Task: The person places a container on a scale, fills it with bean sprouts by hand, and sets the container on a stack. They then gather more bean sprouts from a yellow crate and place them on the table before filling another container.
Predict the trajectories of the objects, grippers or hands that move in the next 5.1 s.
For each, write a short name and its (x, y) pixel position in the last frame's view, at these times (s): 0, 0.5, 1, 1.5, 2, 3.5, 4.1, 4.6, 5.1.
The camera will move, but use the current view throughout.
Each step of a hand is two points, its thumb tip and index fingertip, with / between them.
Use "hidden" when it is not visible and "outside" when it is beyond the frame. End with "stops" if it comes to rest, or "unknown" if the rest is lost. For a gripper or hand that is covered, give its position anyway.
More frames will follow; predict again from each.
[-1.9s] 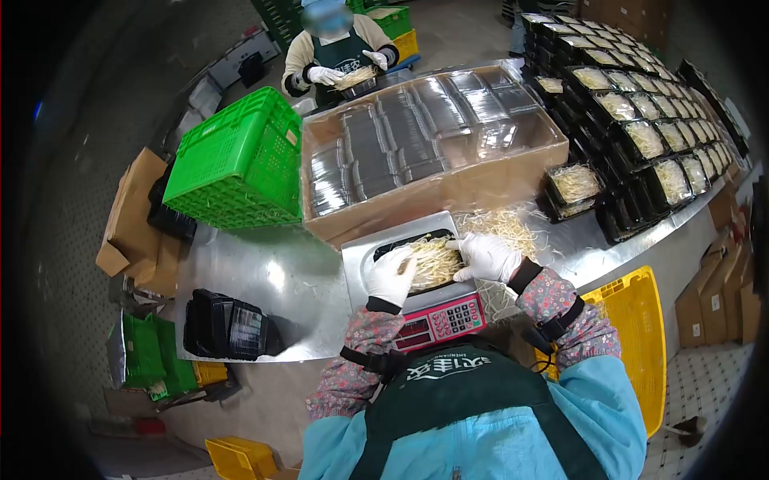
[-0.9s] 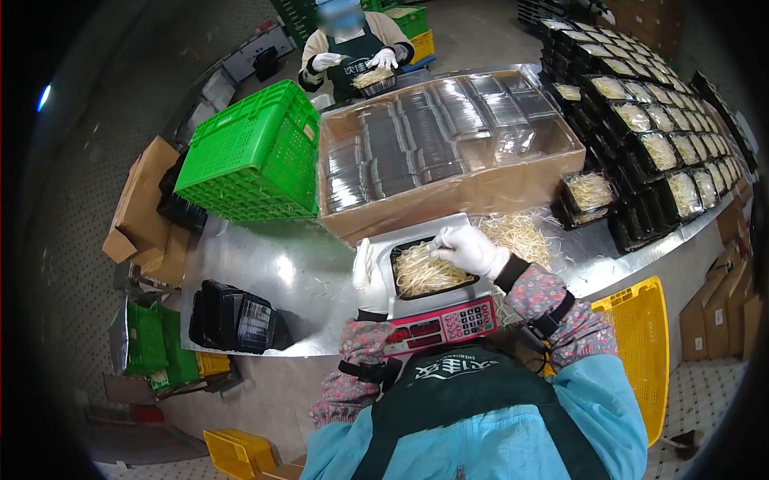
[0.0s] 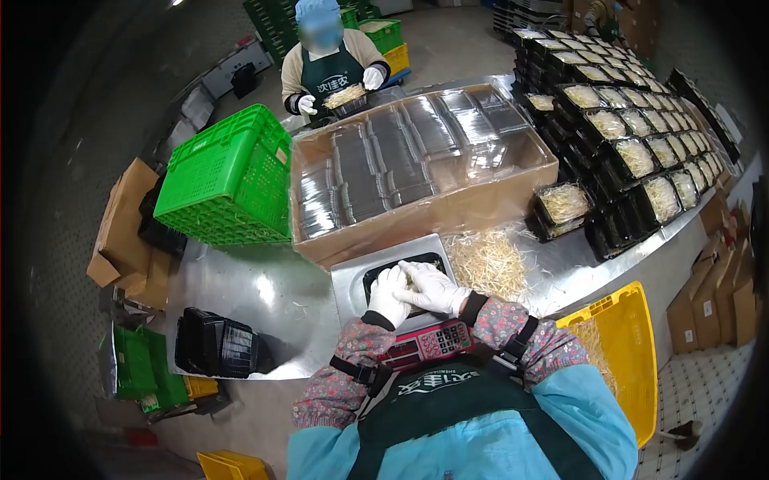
black plastic tray: (405, 283) (405, 283) (405, 283) (405, 283) (404, 285) (465, 305) (571, 193) stops
clear plastic lid: hidden (465, 160) (454, 164) (412, 292) (403, 284) (466, 304) (573, 191) (567, 193) (574, 194)
left hand: (413, 288)/(409, 270) (369, 312)/(360, 291) (339, 326)/(332, 312) (363, 298)/(355, 276) (364, 277)/(361, 270) (421, 306)/(416, 293) (399, 293)/(404, 286) (369, 301)/(371, 291) (224, 347)/(192, 348)
right hand: (397, 295)/(403, 263) (450, 167)/(448, 148) (460, 141)/(460, 137) (454, 273)/(439, 228) (429, 258)/(433, 250) (479, 287)/(482, 281) (587, 198)/(588, 211) (561, 191)/(573, 173) (557, 200)/(569, 178)

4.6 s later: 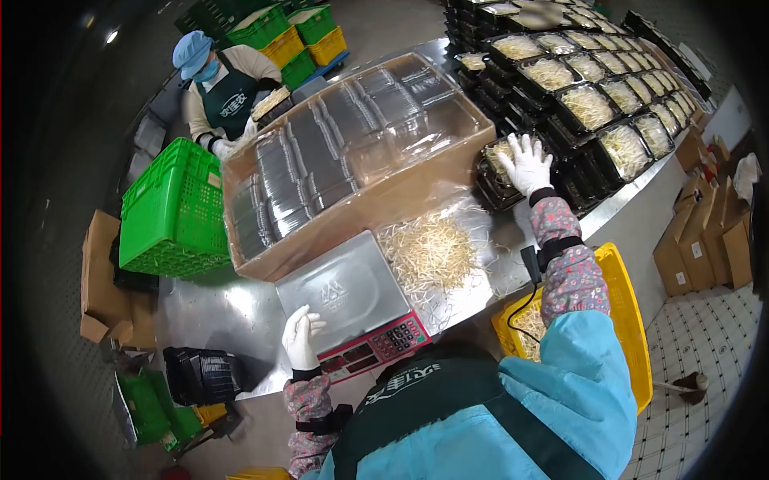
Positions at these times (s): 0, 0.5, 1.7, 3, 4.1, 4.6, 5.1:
black plastic tray: (202, 374) (202, 374) (200, 375) (194, 363) (462, 221) stops
left hand: (304, 318)/(305, 307) (201, 378)/(175, 386) (212, 391)/(210, 387) (205, 372)/(203, 379) (464, 254)/(479, 232) (578, 351)/(592, 336) (559, 344)/(565, 328)
right hand: (501, 159)/(513, 136) (489, 176)/(500, 148) (397, 248)/(391, 234) (379, 271)/(374, 261) (618, 448)/(628, 449) (579, 370)/(604, 359) (553, 371)/(554, 360)

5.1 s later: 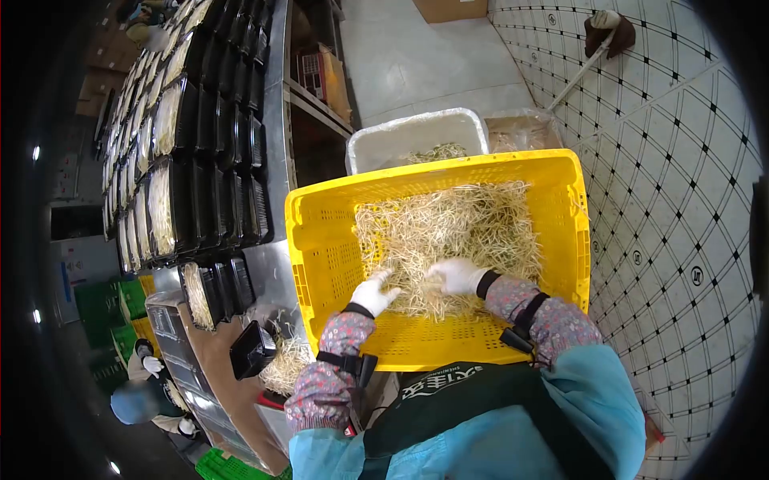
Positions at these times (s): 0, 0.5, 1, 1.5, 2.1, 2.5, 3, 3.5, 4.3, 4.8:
handful of bean sprouts: hidden hidden hidden (422, 259) (418, 264) (404, 269) (413, 270) (414, 278) (421, 253) (410, 271)
left hand: (399, 290)/(389, 268) (404, 235)/(379, 213) (421, 302)/(413, 260) (396, 285)/(394, 269) (379, 273)/(373, 273) (382, 268)/(401, 272) (389, 227)/(373, 213) (413, 306)/(395, 261) (414, 288)/(414, 258) (267, 317)/(264, 305)
right hand: (442, 291)/(430, 283) (413, 235)/(410, 198) (453, 279)/(427, 255) (453, 249)/(448, 226) (439, 228)/(445, 204) (387, 270)/(389, 257) (401, 226)/(405, 206) (433, 285)/(418, 252) (437, 263)/(431, 234) (417, 300)/(406, 251)

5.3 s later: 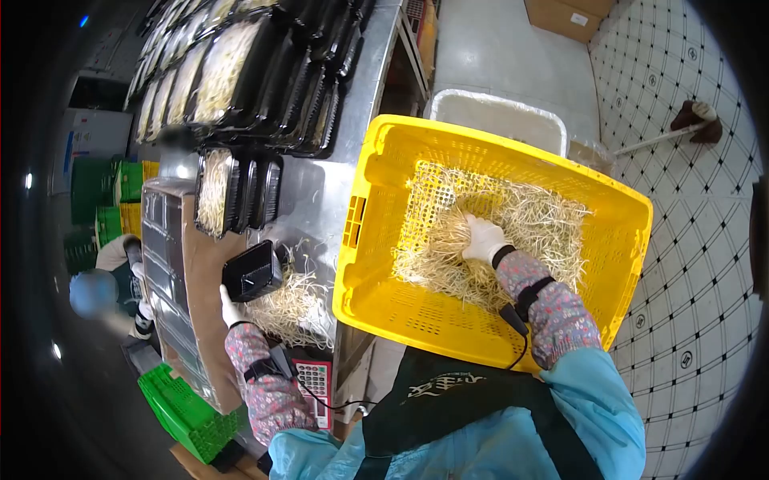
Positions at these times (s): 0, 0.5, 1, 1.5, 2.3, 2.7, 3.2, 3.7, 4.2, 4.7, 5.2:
black plastic tray: (252, 271) (245, 288) (241, 343) (241, 390) (246, 379) stops
handful of bean sprouts: (454, 236) (450, 233) (309, 348) (246, 391) (245, 373) (246, 377) (246, 377) (246, 377) (244, 377) stops
left hand: (220, 285)/(233, 287) (216, 306)/(211, 302) (254, 356)/(225, 344) (244, 398)/(222, 396) (247, 390)/(229, 386) (236, 421)/(222, 416) (264, 427)/(233, 425) (262, 415)/(220, 413) (248, 398)/(230, 392) (252, 391)/(226, 378) (255, 385)/(226, 375)
right hand: (465, 253)/(468, 215) (468, 261)/(465, 198) (277, 346)/(257, 321) (255, 398)/(229, 393) (223, 368)/(223, 362) (264, 290)/(266, 285) (207, 329)/(207, 324) (230, 394)/(201, 378) (236, 380)/(231, 375) (250, 376)/(232, 361) (246, 374)/(243, 367)

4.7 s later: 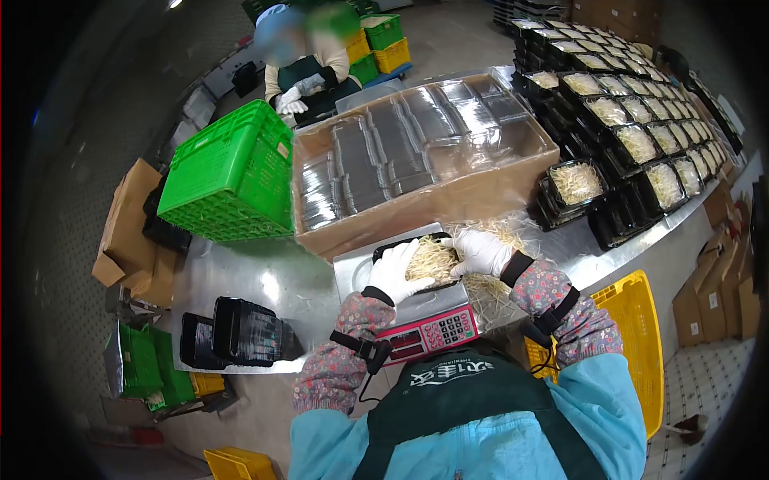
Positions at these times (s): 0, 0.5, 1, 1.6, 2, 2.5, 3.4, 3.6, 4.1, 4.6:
left hand: (431, 284)/(416, 243) (432, 282)/(414, 241) (405, 286)/(380, 249) (333, 291)/(325, 272) (342, 292)/(326, 270) (317, 299)/(300, 286) (423, 268)/(416, 247) (424, 267)/(419, 244) (425, 270)/(416, 243) (437, 281)/(415, 244)
right hand: (455, 276)/(449, 247) (457, 271)/(460, 264) (454, 226)/(455, 225) (439, 276)/(431, 263) (478, 319)/(462, 292) (506, 265)/(503, 242) (425, 281)/(423, 240) (457, 265)/(445, 222) (482, 238)/(487, 236) (427, 261)/(425, 236)

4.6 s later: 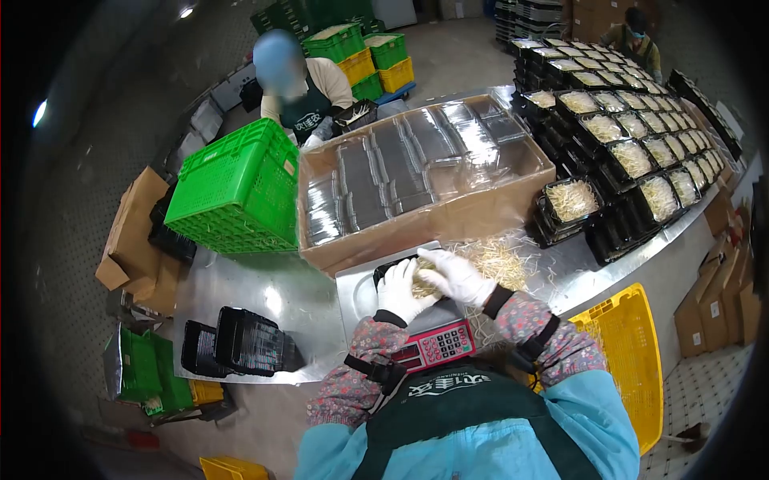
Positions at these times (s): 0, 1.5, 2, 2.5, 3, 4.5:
black plastic tray: (412, 281) (414, 282) (416, 288) (416, 286) (433, 295) (589, 186)
clear plastic lid: hidden (416, 281) (415, 285) (416, 285) (434, 293) (589, 184)
handful of bean sprouts: (422, 281) (414, 282) (416, 288) (416, 287) (432, 296) (594, 185)
left hand: (435, 297)/(414, 261) (388, 298)/(385, 284) (382, 275)/(380, 271) (385, 295)/(380, 294) (398, 317)/(391, 314) (431, 270)/(440, 269)
right hand: (425, 276)/(423, 253) (445, 263)/(438, 247) (439, 252)/(443, 254) (446, 274)/(456, 275) (472, 297)/(483, 287) (558, 178)/(570, 160)

